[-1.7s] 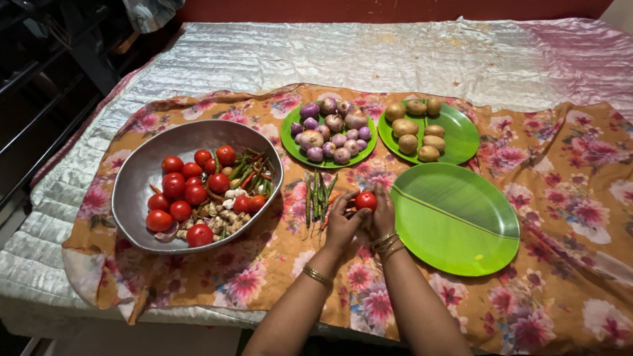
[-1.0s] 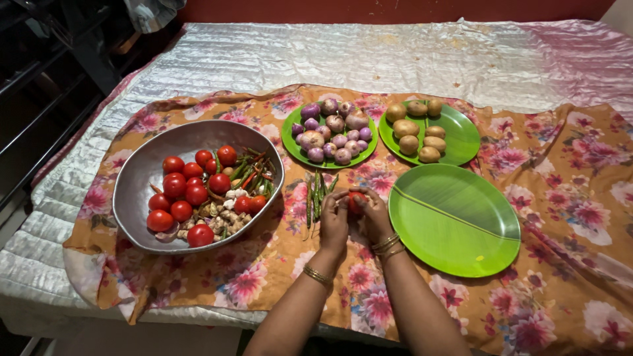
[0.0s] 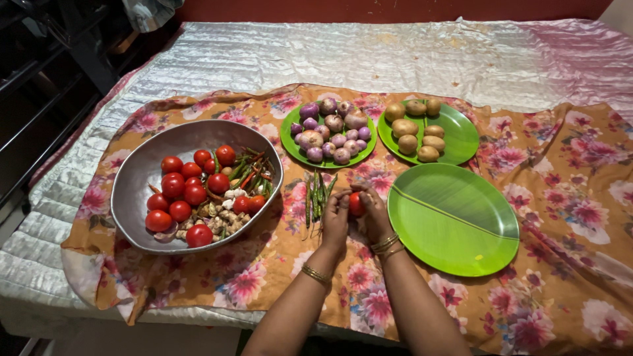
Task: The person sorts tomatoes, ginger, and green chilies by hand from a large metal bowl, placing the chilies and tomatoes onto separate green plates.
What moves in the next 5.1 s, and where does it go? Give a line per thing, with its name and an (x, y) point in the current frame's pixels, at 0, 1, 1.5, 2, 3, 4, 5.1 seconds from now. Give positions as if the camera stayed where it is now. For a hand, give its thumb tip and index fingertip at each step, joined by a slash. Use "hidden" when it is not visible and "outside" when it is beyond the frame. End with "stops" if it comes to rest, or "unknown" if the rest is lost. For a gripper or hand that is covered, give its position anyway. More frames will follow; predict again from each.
left hand: (346, 197)/(351, 193) (355, 200)/(353, 194) (344, 196)/(348, 196) (366, 207)/(361, 191) stops
right hand: (364, 194)/(356, 188) (381, 184)/(368, 194) (364, 191)/(356, 191) (381, 186)/(370, 194) (378, 183)/(366, 190) (377, 184)/(364, 189) (374, 189)/(359, 186)

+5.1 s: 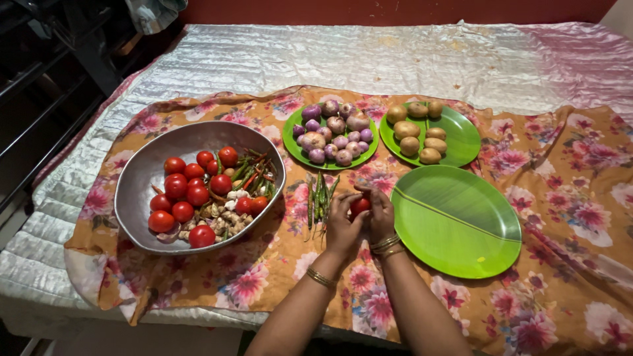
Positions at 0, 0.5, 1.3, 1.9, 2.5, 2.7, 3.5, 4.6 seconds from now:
red tomato: (360, 206) (370, 210) (365, 206) (359, 201) (372, 205) (371, 206) (370, 204) (404, 216)
left hand: (366, 213)/(360, 198) (377, 221)/(373, 205) (363, 207)/(358, 197) (372, 211)/(355, 189) (375, 216)/(370, 192) (370, 211)/(367, 191) (373, 214)/(369, 192) (414, 229)/(413, 205)
right hand: (376, 192)/(361, 188) (390, 191)/(375, 197) (380, 188)/(370, 194) (370, 191)/(369, 189) (383, 190)/(370, 191) (383, 189)/(369, 192) (386, 187)/(370, 191) (382, 197)/(369, 185)

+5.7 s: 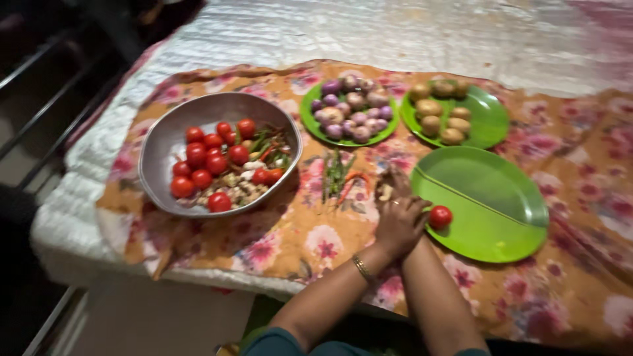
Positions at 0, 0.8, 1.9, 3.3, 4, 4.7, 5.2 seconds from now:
red tomato: (219, 202) hidden hidden (308, 226) (314, 225) (347, 218) (350, 216)
small crumpled beige wiping cloth: (386, 190) (386, 187) (389, 196) (385, 203) (383, 208) (366, 214) hidden
left hand: (430, 217)/(429, 204) (225, 176)/(212, 168) (248, 193)/(238, 188) (295, 207)/(317, 204) (298, 211)/(322, 203) (331, 197)/(359, 217) (338, 206)/(356, 227)
right hand: (387, 168)/(382, 173) (394, 184)/(395, 159) (394, 187)/(391, 170) (390, 196)/(384, 180) (386, 202)/(383, 185) (375, 196)/(373, 190) (348, 212)/(350, 209)

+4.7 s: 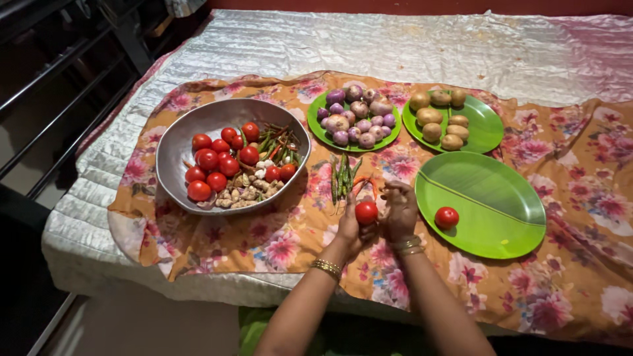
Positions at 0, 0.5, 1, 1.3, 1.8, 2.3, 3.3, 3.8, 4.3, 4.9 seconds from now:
red tomato: (366, 212) (369, 209) (380, 208) (386, 202) (386, 203) (384, 202) (385, 199) (380, 204) (376, 196) (376, 196)
large metal bowl: (232, 156) (232, 156) (232, 156) (232, 156) (232, 156) (232, 156) (232, 156) (232, 156) (232, 156) (246, 151)
left hand: (350, 192)/(377, 211) (356, 201)/(373, 222) (376, 209)/(385, 208) (367, 207)/(372, 196) (210, 160)/(204, 150) (233, 184)/(222, 182) (209, 176)/(207, 166) (216, 154)/(217, 159) (197, 137)/(211, 147) (203, 195)/(174, 191)
right hand: (394, 189)/(392, 184) (370, 203)/(371, 201) (389, 193)/(383, 197) (377, 205)/(382, 193) (389, 189)/(387, 191) (387, 190)/(385, 191) (390, 185)/(386, 189) (383, 191)/(384, 192) (381, 193)/(382, 192) (298, 210)/(293, 184)

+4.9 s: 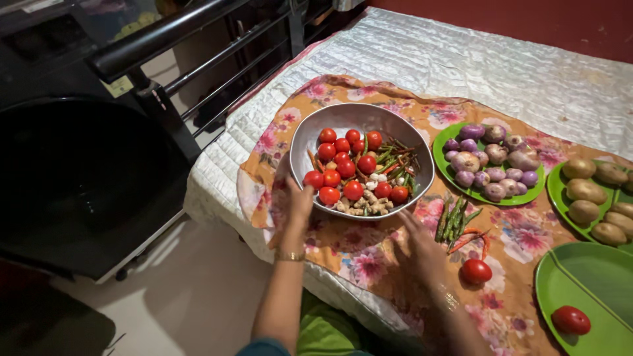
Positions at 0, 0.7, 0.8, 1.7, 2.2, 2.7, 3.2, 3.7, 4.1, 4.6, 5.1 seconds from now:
large metal bowl: (361, 160) (381, 188) (381, 191) stops
red tomato: (367, 164) (367, 164) (367, 164) (367, 194) (371, 214) (368, 220) (368, 220) (368, 220) (368, 220) hidden hidden
red tomato: (373, 140) (373, 140) (373, 140) (373, 140) (373, 140) (373, 140) (378, 146) (382, 150) (350, 174) (360, 202) (358, 208)
red tomato: (352, 136) (352, 136) (352, 136) (352, 136) (352, 136) (352, 136) (352, 136) (352, 136) (352, 136) (364, 152) (357, 144)
left hand: (310, 187)/(287, 173) (327, 224)/(301, 191) (328, 223)/(300, 189) (381, 206)/(368, 181) (375, 221)/(366, 221) (372, 222)/(359, 201) (376, 231)/(361, 211) (373, 226)/(358, 205) (351, 187)/(349, 176) (367, 211)/(366, 214) (367, 210)/(364, 211)
right hand: (395, 242)/(402, 216) (404, 232)/(406, 231) (393, 196)/(388, 180) (397, 191)/(396, 189) (417, 225)/(417, 219) (399, 203)/(405, 208) (385, 155)/(383, 146) (389, 173)/(392, 152) (376, 197)/(369, 175) (363, 167)/(374, 160) (363, 164)/(365, 141)

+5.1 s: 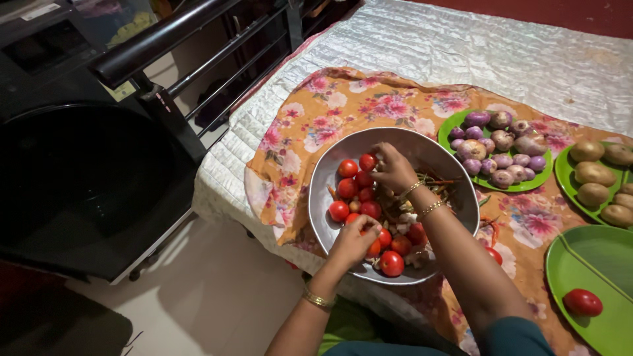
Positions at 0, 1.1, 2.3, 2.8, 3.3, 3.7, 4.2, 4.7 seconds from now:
red tomato: (377, 242) (320, 221) (328, 220) (319, 215) (325, 227) (326, 229) (342, 219) (378, 234)
red tomato: (368, 161) (343, 168) (363, 179) (362, 182) (362, 186) (361, 189) (365, 185) (406, 195)
left hand: (380, 227)/(376, 226) (302, 207)/(318, 200) (316, 210)/(323, 204) (300, 216)/(314, 206) (305, 219)/(312, 216) (305, 219)/(313, 218) (331, 205)/(334, 204) (373, 239)/(371, 221)
right hand: (371, 173)/(372, 150) (338, 176)/(351, 167) (371, 177)/(374, 179) (363, 186)/(353, 179) (363, 189)/(368, 180) (367, 207)/(357, 206) (367, 198)/(363, 182) (422, 209)/(402, 180)

